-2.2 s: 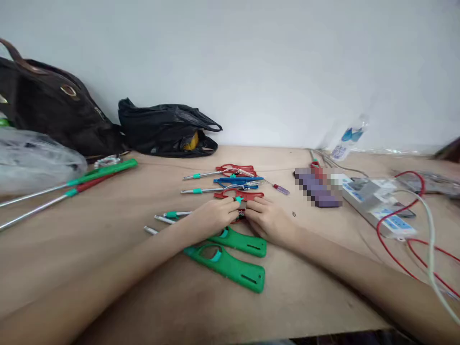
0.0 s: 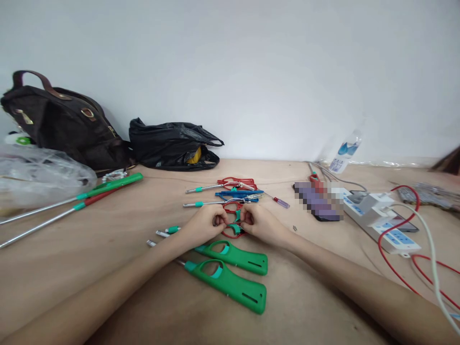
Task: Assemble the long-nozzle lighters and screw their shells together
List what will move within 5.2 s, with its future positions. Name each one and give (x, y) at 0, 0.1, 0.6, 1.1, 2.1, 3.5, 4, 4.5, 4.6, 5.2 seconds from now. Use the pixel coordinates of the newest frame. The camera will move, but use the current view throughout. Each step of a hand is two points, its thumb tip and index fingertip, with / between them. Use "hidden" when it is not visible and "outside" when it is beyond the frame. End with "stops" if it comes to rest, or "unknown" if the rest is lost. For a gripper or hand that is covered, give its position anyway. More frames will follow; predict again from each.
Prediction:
red lighter shell half: (234, 207) (234, 207) (235, 210) (240, 215) (236, 215) (235, 226) (239, 231) (244, 223) (240, 224) (236, 227)
left hand: (224, 224)/(227, 228) (223, 224)/(226, 229) (226, 222)/(228, 227) (218, 220)/(218, 224) (214, 226)/(210, 233) (212, 229)/(209, 233) (217, 229)/(212, 233) (214, 230)/(213, 231) stops
right hand: (246, 226)/(244, 224) (245, 227)/(244, 223) (246, 216)/(247, 216) (255, 211)/(252, 212) (247, 213)/(244, 213) (243, 229)/(236, 230) (242, 239)/(237, 232) (248, 228)/(246, 219) (246, 231)/(245, 219) (240, 233)/(234, 220)

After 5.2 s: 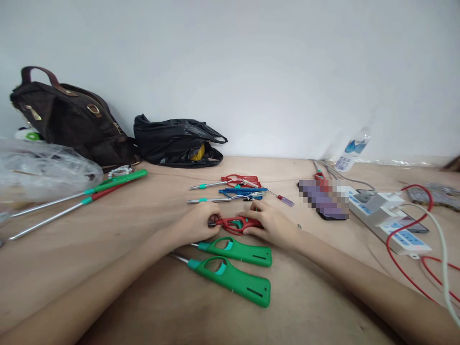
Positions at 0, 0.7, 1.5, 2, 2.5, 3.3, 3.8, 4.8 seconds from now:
left hand: (217, 225)/(219, 227) (218, 225)/(219, 229) (217, 225)/(219, 227) (219, 225)/(220, 227) (220, 224)/(218, 228) (222, 223)/(220, 230) (221, 216)/(221, 220) (232, 223)/(233, 228)
right hand: (244, 230)/(237, 217) (244, 229)/(237, 214) (247, 230)/(239, 214) (246, 227)/(239, 215) (246, 229)/(239, 216) (247, 232)/(240, 219) (250, 226)/(252, 226) (249, 225)/(246, 230)

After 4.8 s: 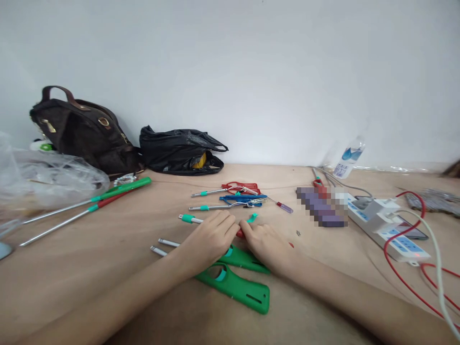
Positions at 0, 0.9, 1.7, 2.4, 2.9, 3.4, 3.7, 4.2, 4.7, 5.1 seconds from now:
red long-nozzle lighter: (239, 233) (242, 224) (245, 235) (234, 210) (237, 231) stops
red lighter shell half: (240, 233) (244, 224) (246, 235) (239, 210) (243, 230) stops
left hand: (232, 229)/(233, 235) (229, 220)/(225, 220) (237, 233)/(238, 232) (212, 207)/(215, 205) (227, 228)/(239, 232) stops
right hand: (249, 232)/(246, 236) (254, 224)/(253, 226) (243, 240)/(247, 243) (262, 212)/(265, 217) (278, 218)/(278, 219) (303, 234)/(300, 235) (294, 222)/(289, 226) (287, 215)/(280, 219) (281, 211)/(278, 215) (291, 217)/(285, 221)

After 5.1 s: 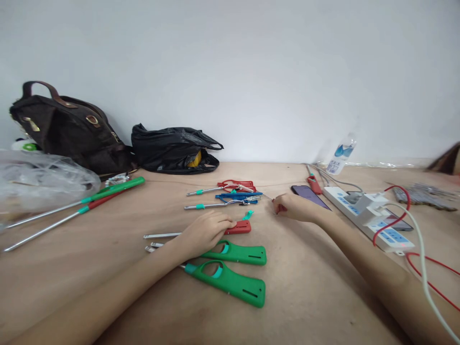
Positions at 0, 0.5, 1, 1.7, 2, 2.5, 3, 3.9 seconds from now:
small purple-handled screwdriver: (278, 203) (278, 203) (278, 203) (278, 203) (278, 203) (278, 203) (279, 196) (265, 199)
left hand: (224, 227)/(236, 229) (225, 227)/(236, 229) (233, 232)/(238, 230) stops
right hand: (285, 214)/(280, 217) (280, 211)/(278, 216) (258, 221)/(257, 226) (249, 224)/(253, 228) (248, 223)/(252, 228) (251, 213)/(257, 221) (284, 197)/(284, 199) (266, 192)/(265, 196)

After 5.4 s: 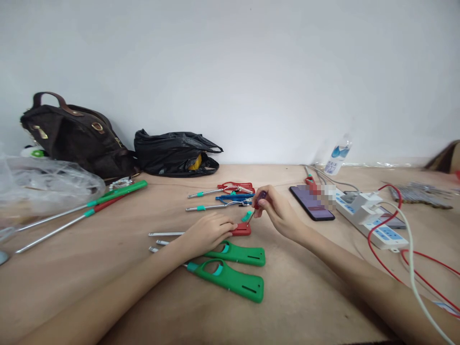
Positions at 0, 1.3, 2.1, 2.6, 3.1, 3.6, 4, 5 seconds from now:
small purple-handled screwdriver: (258, 202) (249, 205) (252, 207) (254, 203) (255, 204) (253, 207) (251, 208) (249, 209)
right hand: (260, 198)/(258, 203) (238, 193)/(242, 197) (246, 202)/(255, 199) (249, 204)/(248, 196) (251, 204)/(247, 199) (246, 201)/(253, 199) (245, 202)/(249, 199) (245, 202)/(244, 199)

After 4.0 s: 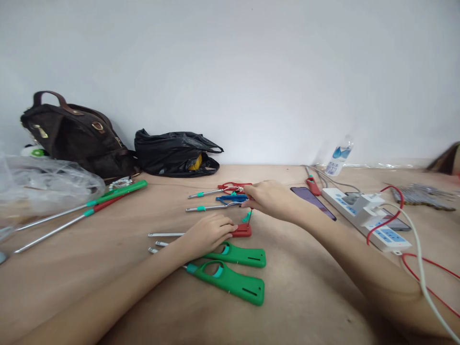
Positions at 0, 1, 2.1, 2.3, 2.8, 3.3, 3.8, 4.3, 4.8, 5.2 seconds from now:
right hand: (245, 203)/(250, 200) (245, 203)/(245, 200) (246, 201)/(254, 202) (249, 204)/(247, 202) (251, 205)/(247, 206) (246, 204)/(256, 202) (246, 208)/(250, 203) (250, 208)/(247, 209) (254, 211)/(251, 216) (246, 208)/(253, 206)

